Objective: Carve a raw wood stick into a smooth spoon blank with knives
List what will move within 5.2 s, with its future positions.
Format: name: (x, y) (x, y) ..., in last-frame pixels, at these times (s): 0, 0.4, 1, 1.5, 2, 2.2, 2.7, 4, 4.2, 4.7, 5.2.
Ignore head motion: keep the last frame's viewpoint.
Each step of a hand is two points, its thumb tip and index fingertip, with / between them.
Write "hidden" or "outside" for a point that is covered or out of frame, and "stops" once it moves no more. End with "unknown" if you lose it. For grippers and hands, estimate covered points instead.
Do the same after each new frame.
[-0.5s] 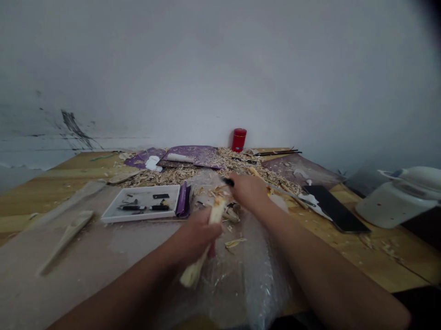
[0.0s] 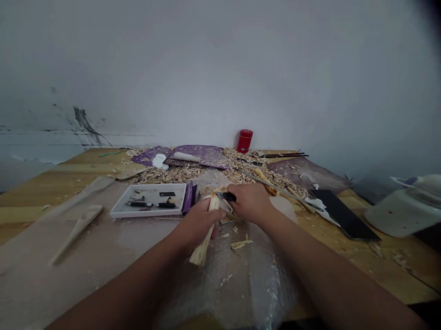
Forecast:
yellow and black utility knife: (242, 198) (243, 198) (264, 178) (241, 200) (251, 190) (242, 196) (242, 197) (249, 192) (241, 201) (257, 183) (240, 200)
left hand: (223, 215)/(222, 214) (222, 221)/(221, 220) (224, 221)/(223, 220) (221, 214)/(221, 215) (222, 215)/(220, 215) (221, 211)/(221, 212) (222, 215)/(222, 216) (223, 210)/(224, 207) (222, 208)/(223, 205) (226, 216)/(227, 212) (220, 210)/(221, 206)
right hand: (229, 199)/(230, 197) (229, 196)/(229, 194) (248, 176)/(252, 177) (227, 199)/(228, 198) (238, 183)/(241, 184) (229, 196)/(231, 195) (229, 195)/(227, 191) (235, 190)/(238, 190) (227, 202)/(228, 199) (245, 179)/(247, 179) (226, 200)/(228, 198)

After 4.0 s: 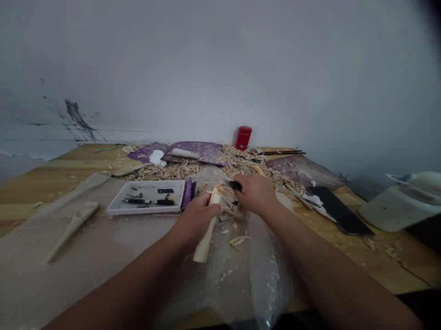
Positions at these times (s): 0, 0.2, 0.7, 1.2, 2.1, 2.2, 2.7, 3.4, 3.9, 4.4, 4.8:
yellow and black utility knife: (248, 189) (240, 198) (256, 180) (239, 197) (246, 189) (242, 192) (241, 191) (242, 194) (241, 193) (245, 190) (243, 194)
left hand: (223, 207)/(223, 204) (221, 205)/(222, 202) (225, 212)/(227, 209) (219, 207)/(220, 203) (218, 207)/(219, 204) (216, 206)/(216, 206) (217, 209)/(218, 207) (215, 209)/(218, 207) (215, 210)/(217, 208) (216, 211)/(218, 209) (211, 207)/(211, 206)
right hand: (234, 187)/(237, 187) (226, 199)/(227, 196) (244, 176)/(246, 176) (225, 197)/(227, 195) (234, 185)/(236, 185) (227, 193)/(228, 191) (229, 190)/(227, 188) (226, 194)/(227, 194) (227, 195)/(226, 193) (229, 189)/(232, 189) (227, 194)/(228, 193)

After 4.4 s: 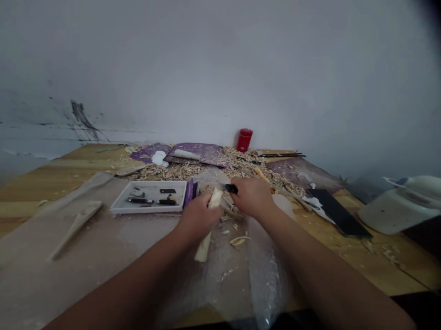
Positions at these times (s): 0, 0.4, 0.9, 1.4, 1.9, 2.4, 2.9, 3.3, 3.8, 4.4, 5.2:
pale wood stick: (208, 225) (206, 223) (206, 219) (208, 218) (210, 226) (211, 214) (212, 206) (209, 211) (244, 210) (248, 191) (245, 189)
yellow and black utility knife: (247, 191) (244, 195) (245, 189) (247, 188) (261, 185) (276, 220) (282, 222) stops
carved wooden spoon: (78, 225) (78, 225) (78, 225) (78, 225) (78, 225) (78, 225) (78, 225) (78, 225) (78, 225) (74, 220) (214, 182)
left hand: (218, 210)/(220, 208) (213, 207)/(213, 206) (214, 206)/(214, 205) (217, 209)/(219, 208) (226, 222)/(225, 219) (224, 211)/(223, 207) (225, 200)/(223, 199) (222, 201)/(214, 202) (185, 216)/(182, 210) (87, 217)/(69, 227) (222, 183)/(215, 190)
right hand: (231, 189)/(234, 190) (229, 195)/(230, 194) (233, 187)/(232, 188) (240, 183)/(239, 184) (244, 183)/(246, 179) (268, 212)/(267, 192) (213, 294)/(205, 274) (223, 265)/(217, 248) (242, 219)/(236, 218) (263, 202)/(260, 194) (244, 188)/(245, 183)

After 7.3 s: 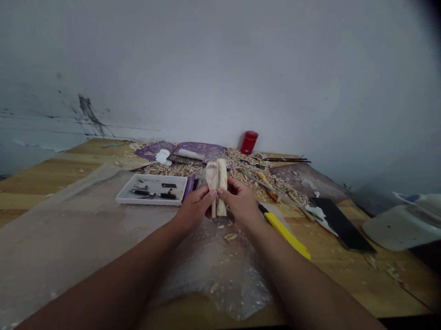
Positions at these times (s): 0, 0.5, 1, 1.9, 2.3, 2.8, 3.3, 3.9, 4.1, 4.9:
pale wood stick: (222, 187) (221, 189) (219, 191) (219, 192) (219, 194) (219, 185) (222, 181) (217, 180) (215, 180) (217, 188)
carved wooden spoon: (212, 186) (214, 187) (213, 188) (214, 189) (215, 189) (218, 192) (220, 193) (219, 193) (217, 189) (233, 195)
left hand: (217, 192)/(222, 195) (218, 192)/(217, 205) (219, 198)/(214, 208) (218, 199)/(212, 208) (218, 200)/(211, 210) (219, 204)/(209, 211) (223, 206)/(209, 208) (220, 201)/(218, 190) (219, 198)/(218, 188) (232, 213)/(228, 198)
right hand: (219, 191)/(219, 180) (220, 188)/(216, 182) (220, 188)/(214, 183) (220, 189)/(214, 186) (221, 187)/(214, 188) (216, 192)/(213, 191) (221, 190)/(218, 190) (223, 187)/(225, 180) (225, 189)/(226, 183) (239, 177)/(233, 175)

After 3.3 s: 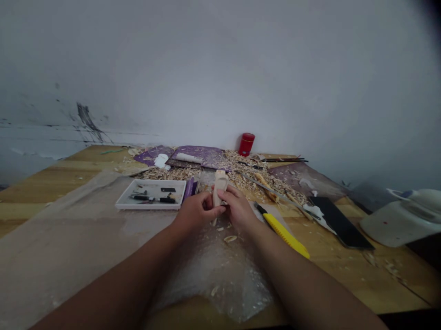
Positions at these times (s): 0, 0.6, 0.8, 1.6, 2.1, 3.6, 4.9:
pale wood stick: (220, 184) (216, 183) (214, 183) (216, 191) (217, 192) (211, 189) (225, 201)
carved wooden spoon: (218, 196) (217, 196) (215, 192) (230, 198) (225, 197) hidden (268, 204)
left hand: (222, 209)/(208, 211) (219, 203)/(217, 193) (218, 201)/(216, 191) (231, 216)/(227, 201) (230, 216)/(226, 202) (212, 191)/(220, 188) (222, 203)/(226, 219)
right hand: (219, 193)/(216, 193) (221, 190)/(223, 183) (223, 192)/(224, 186) (237, 179)/(231, 178) (232, 182)/(231, 177) (246, 185)/(243, 175) (231, 182)/(229, 182)

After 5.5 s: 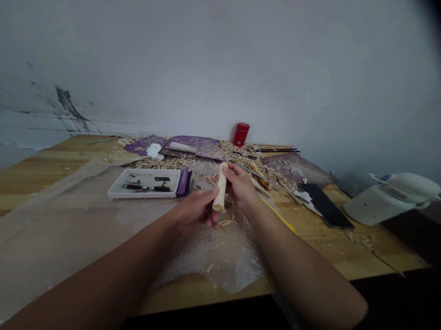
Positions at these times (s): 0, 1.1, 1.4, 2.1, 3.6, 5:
pale wood stick: (221, 187) (223, 197) (222, 193) (228, 188) (226, 187) (232, 181)
left hand: (218, 188)/(219, 208) (229, 206)/(225, 219) (230, 208)/(226, 216) (223, 196)/(228, 214) (221, 191)/(220, 203) (214, 186)/(218, 204)
right hand: (225, 168)/(224, 167) (221, 171)/(222, 173) (230, 164)/(216, 177) (221, 173)/(226, 182) (223, 174)/(230, 176) (233, 165)/(239, 176)

